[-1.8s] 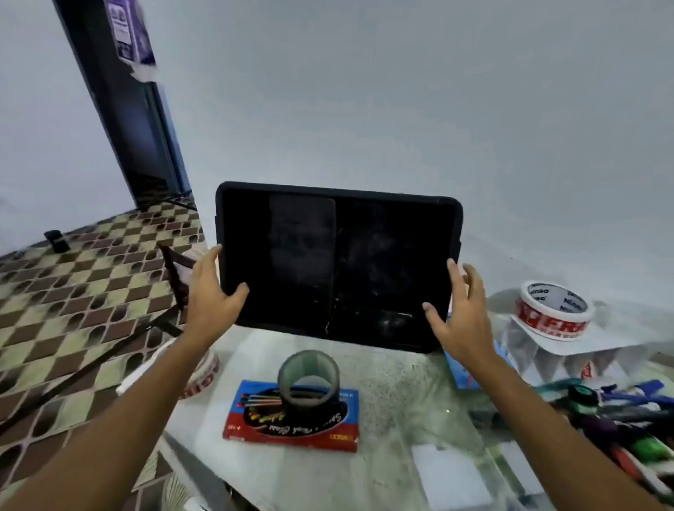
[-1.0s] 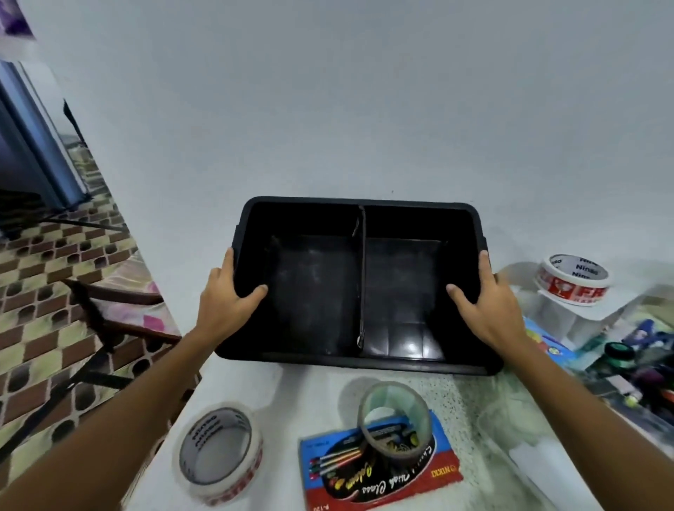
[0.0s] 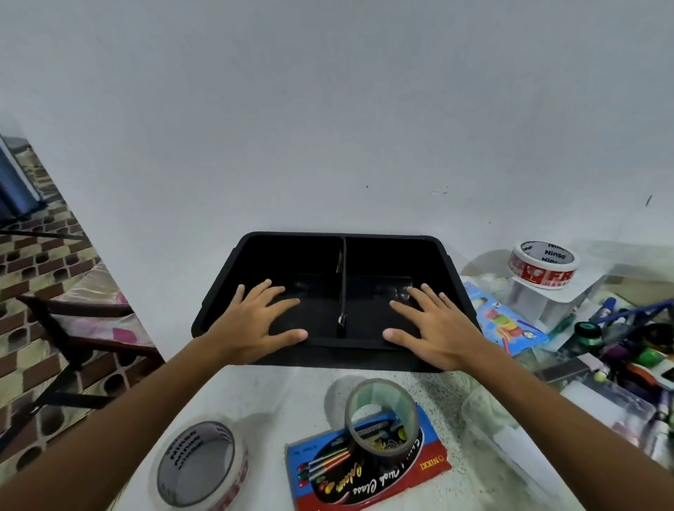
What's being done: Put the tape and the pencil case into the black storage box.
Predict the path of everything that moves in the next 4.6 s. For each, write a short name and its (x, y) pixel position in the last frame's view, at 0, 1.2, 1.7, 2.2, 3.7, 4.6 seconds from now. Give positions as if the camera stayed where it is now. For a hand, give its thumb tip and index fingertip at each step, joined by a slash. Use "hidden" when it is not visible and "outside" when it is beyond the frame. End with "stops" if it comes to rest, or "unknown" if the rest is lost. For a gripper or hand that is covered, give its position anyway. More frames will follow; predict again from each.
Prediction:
white tape roll with red lettering: (200, 466) (200, 466) (218, 453) (244, 256) (289, 285) (284, 279)
dark tape roll with green core: (381, 421) (381, 421) (370, 425) (307, 236) (317, 265) (324, 265)
white tape roll with red lettering: (543, 263) (543, 263) (543, 263) (543, 263) (543, 263) (562, 265)
left hand: (301, 331)/(298, 297) (282, 414)/(280, 362) (233, 505)/(250, 408) (250, 274)/(263, 218) (290, 287)/(298, 252) (581, 272)/(568, 235)
right hand: (390, 330)/(390, 297) (360, 435)/(327, 367) (382, 474)/(324, 399) (296, 264)/(290, 197) (314, 291)/(309, 242) (607, 263)/(614, 237)

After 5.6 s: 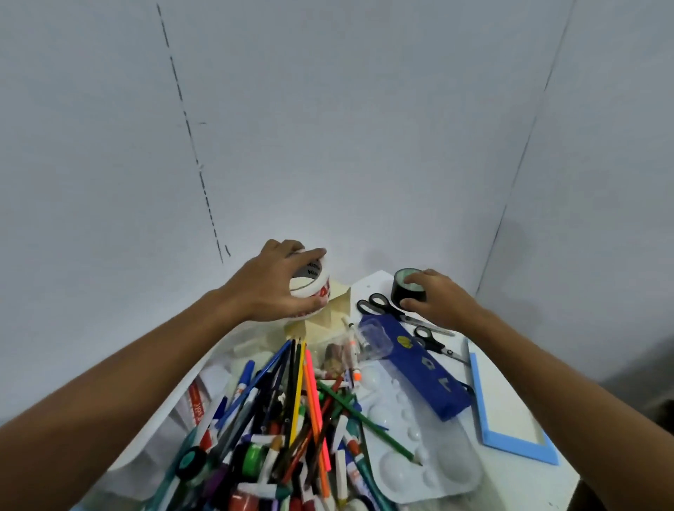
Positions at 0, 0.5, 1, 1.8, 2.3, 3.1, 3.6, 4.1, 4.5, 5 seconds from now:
white tape roll with red lettering: (309, 281) (350, 257) (347, 258) outside hidden hidden outside outside hidden hidden
dark tape roll with green core: (409, 287) (407, 285) (402, 267) (23, 311) hidden hidden outside outside outside outside
left hand: (325, 297)/(323, 246) (361, 272)/(364, 234) (357, 275)/(364, 236) outside unknown
right hand: (401, 301)/(404, 283) (395, 293)/(393, 266) (394, 280)/(386, 259) (56, 324)/(29, 277) unknown

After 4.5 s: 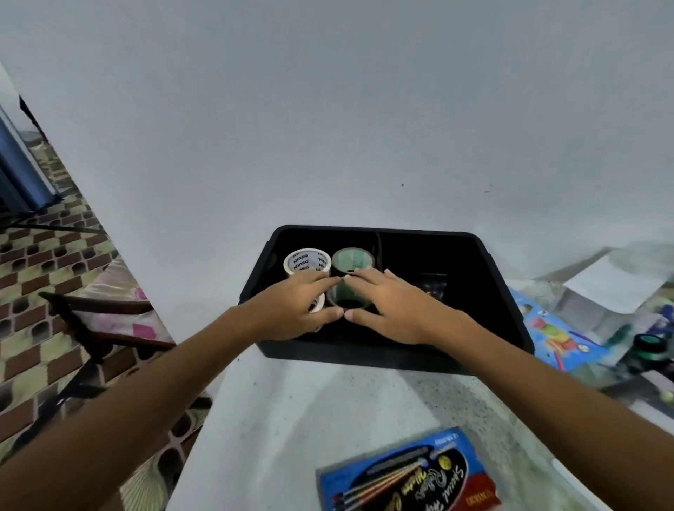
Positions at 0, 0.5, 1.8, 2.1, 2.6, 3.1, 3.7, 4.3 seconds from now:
left hand: (344, 309)/(339, 274) (375, 387)/(350, 331) outside outside outside outside outside outside
right hand: (345, 309)/(344, 268) (442, 393)/(431, 351) outside outside outside outside outside outside

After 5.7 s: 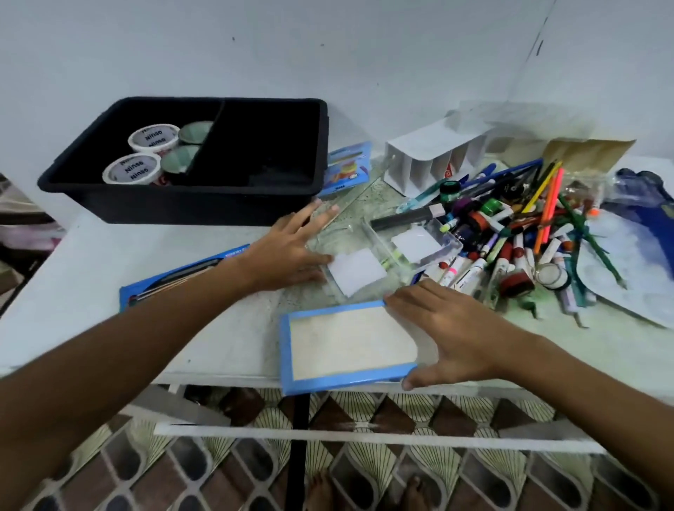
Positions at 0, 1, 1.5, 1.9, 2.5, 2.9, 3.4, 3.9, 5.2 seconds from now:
flat light-blue and white pencil box: (353, 345) (325, 347) (324, 337) (319, 333) (305, 333) (353, 305) stops
clear hinged plastic case with white labels: (384, 258) (384, 258) (379, 257) (376, 240) stops
bunch of colored pencils (green, orange, brown, pink): (553, 205) (553, 205) (553, 205) (553, 205) (553, 205) (553, 205) (553, 205) (549, 209) (553, 174)
left hand: (326, 275)/(326, 264) (292, 378)/(296, 320) (281, 370)/(287, 314) (280, 363)/(286, 310) (265, 358)/(276, 284) (314, 305)/(320, 264) (551, 226)/(539, 210) (546, 211)/(544, 207) (565, 174)/(561, 186)
right hand: (395, 376)/(395, 297) (349, 376)/(366, 321) (358, 288)/(355, 248) (349, 264)/(355, 235) (322, 379)/(315, 329) (362, 299)/(358, 276) (604, 223)/(594, 216) (599, 245)/(610, 254) (602, 155)/(615, 133)

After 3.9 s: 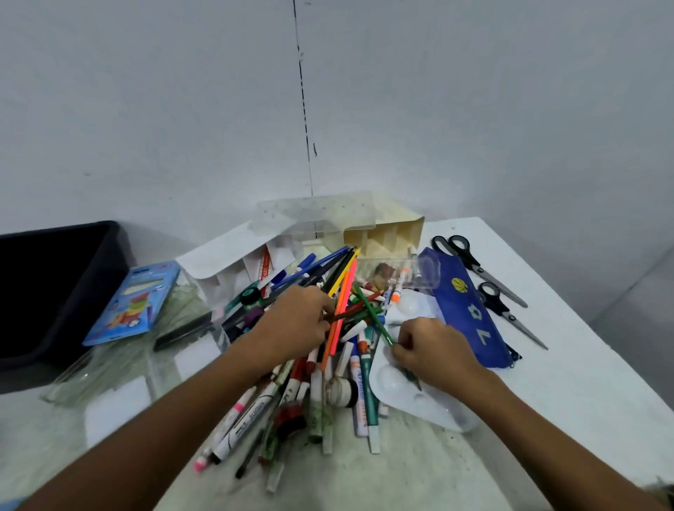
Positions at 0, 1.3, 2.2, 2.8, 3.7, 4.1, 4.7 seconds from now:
bunch of colored pencils (green, orange, brown, pink): (345, 306) (316, 281) (273, 292) (233, 324) (267, 313) (289, 288) (149, 320)
left hand: (326, 317)/(331, 309) (312, 288)/(314, 299) (276, 301)/(293, 299) (245, 318)/(257, 319) (273, 320)/(290, 321) (217, 311)/(259, 322) (108, 381)/(147, 385)
right hand: (391, 340)/(403, 349) (334, 268)/(352, 238) (305, 235)/(308, 251) (307, 382)/(311, 373) (266, 286)/(265, 291) (269, 253)/(252, 252) (106, 293)/(79, 300)

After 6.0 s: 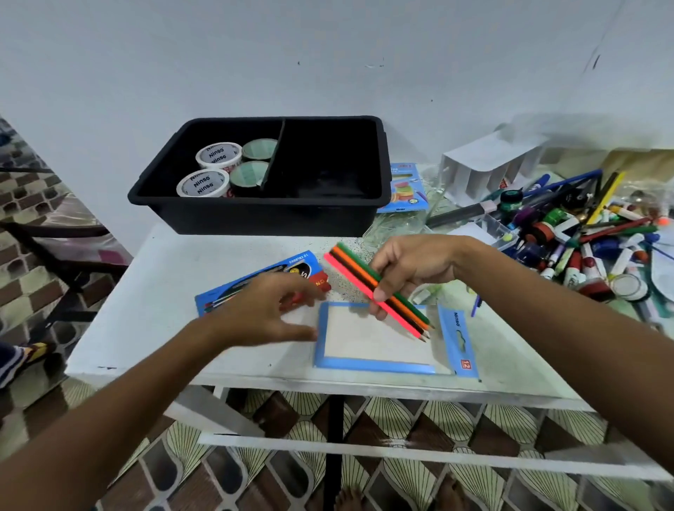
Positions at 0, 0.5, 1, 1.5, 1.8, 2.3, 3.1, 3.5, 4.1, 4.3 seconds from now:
bunch of colored pencils (green, orange, brown, pink): (379, 292) (376, 329) (375, 334) (375, 333) (380, 332) (382, 315) (390, 311) hidden hidden hidden
left hand: (323, 334)/(326, 300) (319, 366)/(316, 327) (319, 367)/(314, 326) (340, 332)/(341, 318) (355, 340)/(356, 327) (349, 328)/(351, 319) (494, 245)/(480, 240) (595, 176)/(587, 174) (581, 179)/(574, 187) (577, 175)/(571, 179)
right hand: (379, 305)/(369, 305) (367, 338)/(384, 325) (369, 335)/(365, 321) (392, 342)/(384, 299) (402, 346)/(396, 301) (409, 309)/(398, 295) (546, 226)/(545, 223) (637, 195)/(640, 195) (611, 179)/(622, 177) (601, 179)/(614, 181)

